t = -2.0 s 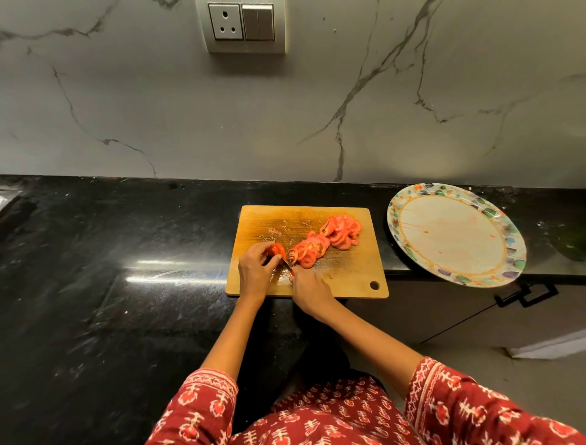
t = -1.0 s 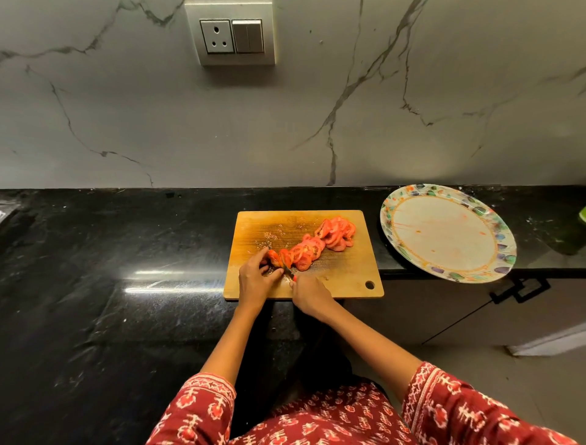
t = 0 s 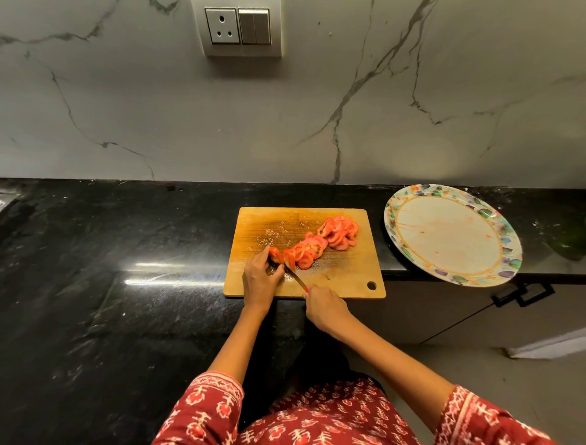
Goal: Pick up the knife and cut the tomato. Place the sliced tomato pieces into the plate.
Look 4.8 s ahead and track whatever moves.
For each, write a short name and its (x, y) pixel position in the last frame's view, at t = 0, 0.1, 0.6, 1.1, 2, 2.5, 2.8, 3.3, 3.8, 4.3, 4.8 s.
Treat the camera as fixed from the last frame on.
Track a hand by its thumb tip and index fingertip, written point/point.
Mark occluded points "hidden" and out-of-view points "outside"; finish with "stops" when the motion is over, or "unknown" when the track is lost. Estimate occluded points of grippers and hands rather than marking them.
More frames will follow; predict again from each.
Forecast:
red-handled knife: (302, 284) (304, 287) (306, 288) (319, 262) (384, 240) (374, 228) (368, 215) (378, 233) stops
tomato end chunk: (275, 254) (275, 254) (276, 254) (283, 252) (287, 246) (288, 247) (284, 247) (284, 247) (285, 249) (293, 249) (288, 252)
left hand: (285, 266)/(280, 259) (285, 266)/(279, 258) (283, 266)/(279, 253) (280, 270)/(273, 245) (287, 250)/(280, 231) (286, 246)/(280, 233) (266, 245)/(271, 231) (274, 251)/(272, 233) (273, 245)/(271, 230) (293, 249)/(293, 235) (286, 260)/(288, 254)
right hand: (308, 293)/(309, 293) (310, 297)/(313, 297) (312, 297)/(314, 298) (325, 271)/(324, 277) (385, 253)/(389, 254) (384, 238)/(384, 236) (371, 225)/(368, 225) (302, 244)/(304, 241) (313, 242)/(307, 236) (303, 244)/(300, 231) (314, 265)/(318, 254)

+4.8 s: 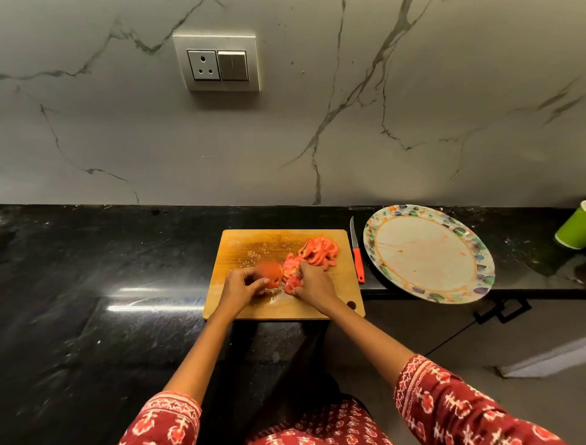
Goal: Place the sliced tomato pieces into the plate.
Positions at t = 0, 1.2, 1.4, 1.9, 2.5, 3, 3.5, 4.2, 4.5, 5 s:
round tomato slice: hidden hidden hidden (338, 241) (340, 232) (360, 234) (472, 244) (478, 246) stops
left hand: (266, 282)/(268, 276) (279, 259)/(278, 253) (292, 247)/(293, 239) (303, 240)/(312, 235) (297, 231)/(303, 230) (329, 234)/(333, 226) (431, 245)/(434, 235) (464, 248)/(465, 235) (448, 235)/(450, 227) (310, 235)/(309, 223)
right hand: (294, 286)/(297, 275) (336, 234)/(332, 233) (333, 242)/(331, 242) (342, 238)/(342, 236) (342, 227)/(341, 227) (365, 232)/(366, 229) (478, 246)/(481, 242) (483, 242)/(484, 240) (485, 220)/(485, 221) (358, 231)/(357, 231)

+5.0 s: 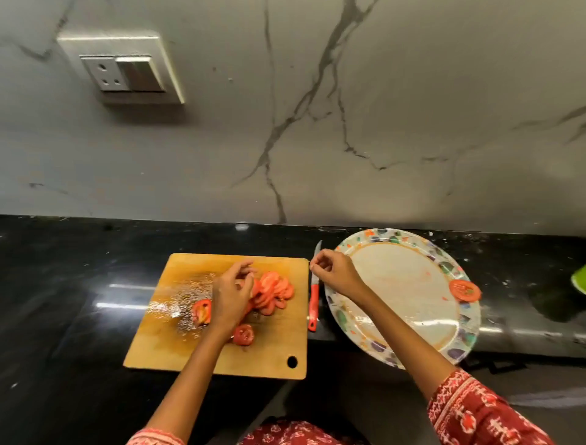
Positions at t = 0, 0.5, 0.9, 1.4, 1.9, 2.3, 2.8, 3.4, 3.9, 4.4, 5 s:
round tomato slice: hidden (247, 284) (233, 277) (221, 279) (226, 278) (225, 280) (234, 276) (241, 282) (233, 287) (233, 283) (281, 279)
left hand: (251, 274)/(253, 259) (209, 289)/(214, 274) (224, 285)/(224, 270) (212, 282)/(214, 274) (214, 277)/(218, 270) (218, 276)/(220, 269) (228, 282)/(226, 267) (232, 293)/(230, 280) (222, 292)/(221, 288) (223, 282)/(224, 268) (275, 271)/(278, 256)
right hand: (314, 267)/(313, 267) (246, 284)/(243, 277) (232, 283)/(229, 273) (226, 285)/(223, 278) (229, 279)/(225, 275) (224, 282)/(222, 278) (237, 276)/(235, 272) (246, 277)/(245, 269) (241, 281)/(237, 279) (247, 279)/(239, 274) (288, 277)/(287, 271)

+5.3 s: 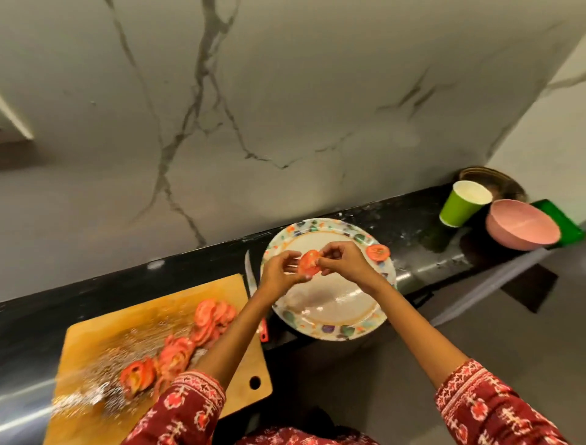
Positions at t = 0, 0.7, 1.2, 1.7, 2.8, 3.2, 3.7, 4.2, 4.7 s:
round tomato slice: (377, 252) (377, 252) (383, 240) (376, 260) (374, 258) (379, 262) stops
round tomato slice: (309, 262) (374, 267) (377, 266) (373, 268) (371, 269) (376, 267) (382, 260) stops
left hand: (310, 279)/(302, 256) (369, 269)/(362, 259) (373, 269)/(364, 258) (376, 268)/(365, 256) (357, 258)/(354, 252) (378, 268)/(370, 257) (391, 264)/(380, 246) (389, 262)/(376, 247) (369, 265)/(356, 245)
right hand: (318, 264)/(317, 260) (387, 249)/(392, 253) (385, 238)/(386, 235) (380, 258)/(375, 249) (377, 266)/(368, 249) (382, 271)/(370, 250) (391, 258)/(385, 248) (389, 249)/(385, 250) (395, 232)/(388, 231)

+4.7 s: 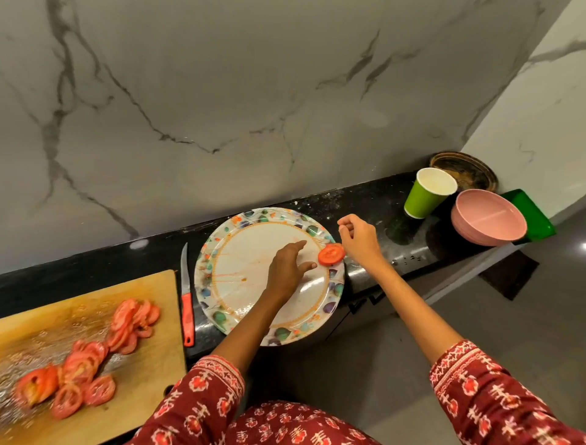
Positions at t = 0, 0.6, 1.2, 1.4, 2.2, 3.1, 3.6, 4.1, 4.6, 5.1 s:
thin tomato slice: hidden hidden (129, 311) (112, 308) (115, 329) (108, 332) (191, 278) (322, 248) (326, 254) (327, 255)
round tomato slice: hidden hidden hidden hidden (49, 356) (54, 360) (149, 303) (265, 262) (288, 259) (303, 252)
left hand: (315, 262)/(304, 239) (78, 333)/(73, 315) (17, 367)/(19, 345) (24, 359)/(28, 339) (38, 369)/(38, 365) (36, 361)/(38, 355) (136, 301)/(141, 293) (256, 256)/(260, 250) (281, 252)/(284, 246) (298, 239)/(301, 234)
right hand: (345, 226)/(340, 224) (174, 285)/(172, 280) (129, 309)/(126, 302) (112, 303)/(104, 299) (99, 306)/(94, 302) (110, 323)/(106, 319) (204, 275)/(197, 268) (322, 242)/(323, 238) (335, 246)/(340, 251) (306, 245)/(305, 238)

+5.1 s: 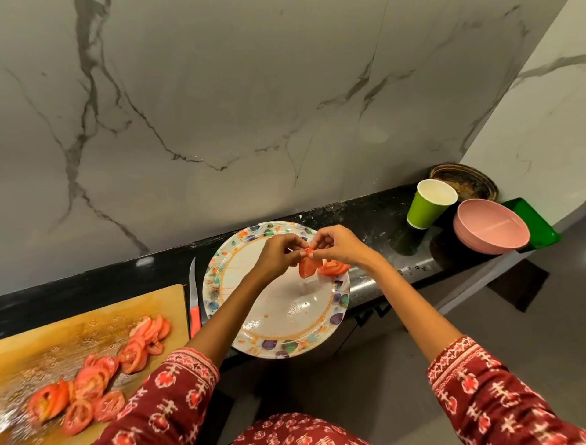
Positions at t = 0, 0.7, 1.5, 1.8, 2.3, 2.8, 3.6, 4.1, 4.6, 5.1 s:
round tomato slice: (309, 263) (328, 265) stops
thin tomato sliver: hidden hidden hidden hidden hidden hidden (90, 348) (58, 349) (19, 382) (8, 384)
left hand: (303, 251)/(305, 246) (324, 274)/(318, 257) (318, 273)/(312, 261) (274, 275)/(275, 267) (125, 360)/(127, 340) (42, 388)/(46, 368) (46, 379)/(49, 363) (37, 378)/(38, 365) (9, 390)/(22, 384) outside
right hand: (311, 256)/(310, 250) (336, 255)/(336, 252) (360, 248)/(349, 244) (327, 248)/(319, 243) (168, 312)/(164, 305) (161, 321)/(155, 320) (88, 345)/(86, 340) (49, 339)/(47, 332) (14, 386)/(10, 377) (114, 397)/(107, 389)

